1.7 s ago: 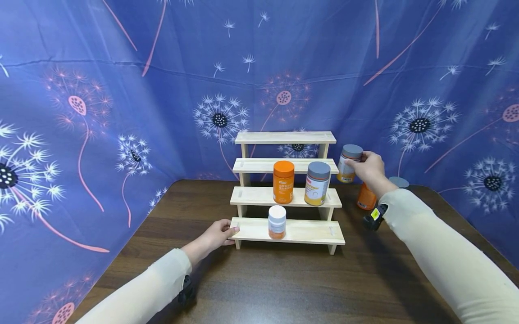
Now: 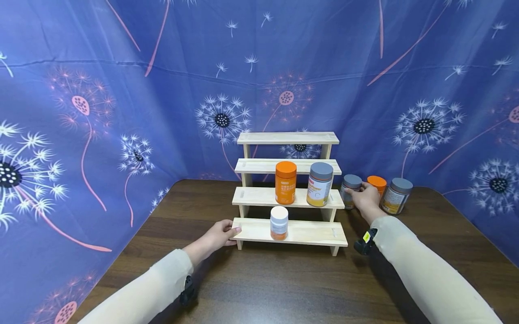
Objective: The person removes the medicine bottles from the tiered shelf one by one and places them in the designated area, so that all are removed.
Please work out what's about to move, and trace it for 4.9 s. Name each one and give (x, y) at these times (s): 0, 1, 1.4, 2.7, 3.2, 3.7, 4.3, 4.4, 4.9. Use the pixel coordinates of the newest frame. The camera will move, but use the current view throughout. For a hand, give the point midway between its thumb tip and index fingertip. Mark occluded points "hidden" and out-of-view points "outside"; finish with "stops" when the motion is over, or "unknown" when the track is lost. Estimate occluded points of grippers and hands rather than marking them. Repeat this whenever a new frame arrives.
right hand: (360, 187) (364, 182) (366, 180) (360, 171) (341, 176) (326, 182) stops

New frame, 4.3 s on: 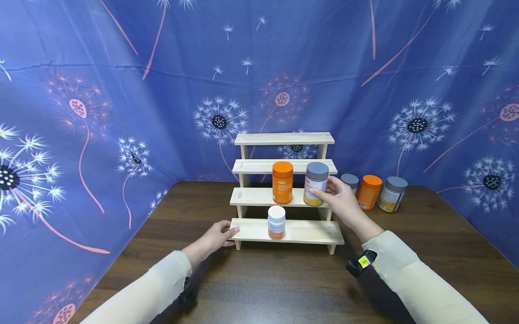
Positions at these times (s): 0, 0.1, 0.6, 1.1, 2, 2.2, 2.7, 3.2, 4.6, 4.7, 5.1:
gray-lidded bottle with yellow and white label: (315, 184) (316, 184) (316, 185) (318, 185) (339, 184) (344, 185) (356, 188) (368, 192) (395, 209) (396, 210) (405, 211)
right hand: (321, 183) (321, 183) (321, 182) (323, 184) (345, 183) (351, 183) (364, 187) (375, 192) (405, 208) (408, 208) (416, 210)

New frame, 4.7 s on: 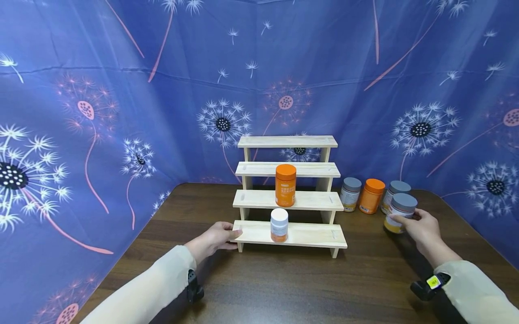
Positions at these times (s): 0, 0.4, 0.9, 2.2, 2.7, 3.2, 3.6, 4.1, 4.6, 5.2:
gray-lidded bottle with yellow and white label: (400, 213) (408, 215) stops
right hand: (411, 212) (419, 213) (423, 214) (429, 196) (429, 188) (416, 184) (406, 183) (390, 185) (376, 184) (360, 188)

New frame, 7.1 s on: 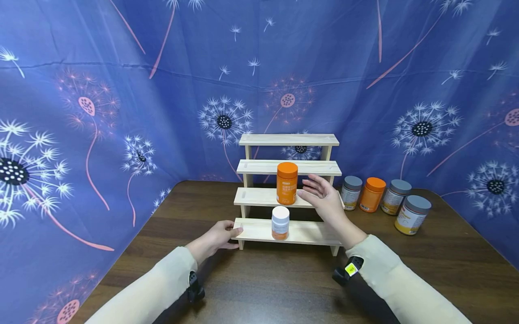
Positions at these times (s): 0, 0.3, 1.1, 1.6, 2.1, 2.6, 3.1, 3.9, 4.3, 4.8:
orange bottle with orange lid: (287, 183) (287, 183) (287, 183) (289, 181) (295, 180) (305, 180) (317, 182) (341, 184) (350, 185) (359, 187)
right hand: (310, 182) (301, 181) (294, 181) (297, 177) (304, 175) (314, 175) (327, 178) (351, 180) (361, 181) (370, 184)

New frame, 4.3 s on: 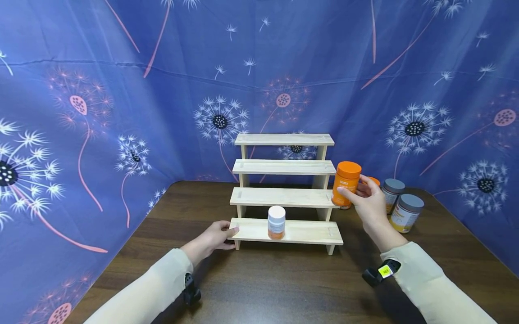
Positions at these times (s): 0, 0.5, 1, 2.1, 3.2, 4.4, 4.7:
orange bottle with orange lid: (345, 184) (354, 186) (363, 193) (376, 209) stops
right hand: (357, 180) (365, 183) (374, 190) (388, 209) (390, 211) (395, 190) (382, 187)

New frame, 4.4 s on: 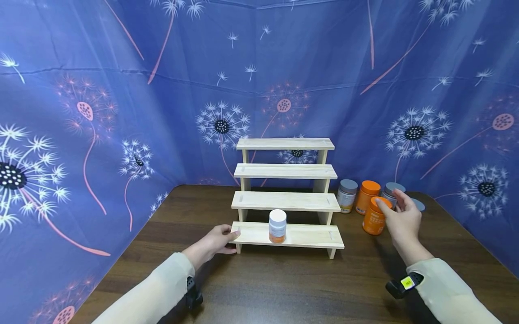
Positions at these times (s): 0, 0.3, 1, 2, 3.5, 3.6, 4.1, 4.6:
right hand: (395, 193) (382, 190) (338, 196) (306, 205) (280, 219) (280, 219) (282, 221) (285, 220)

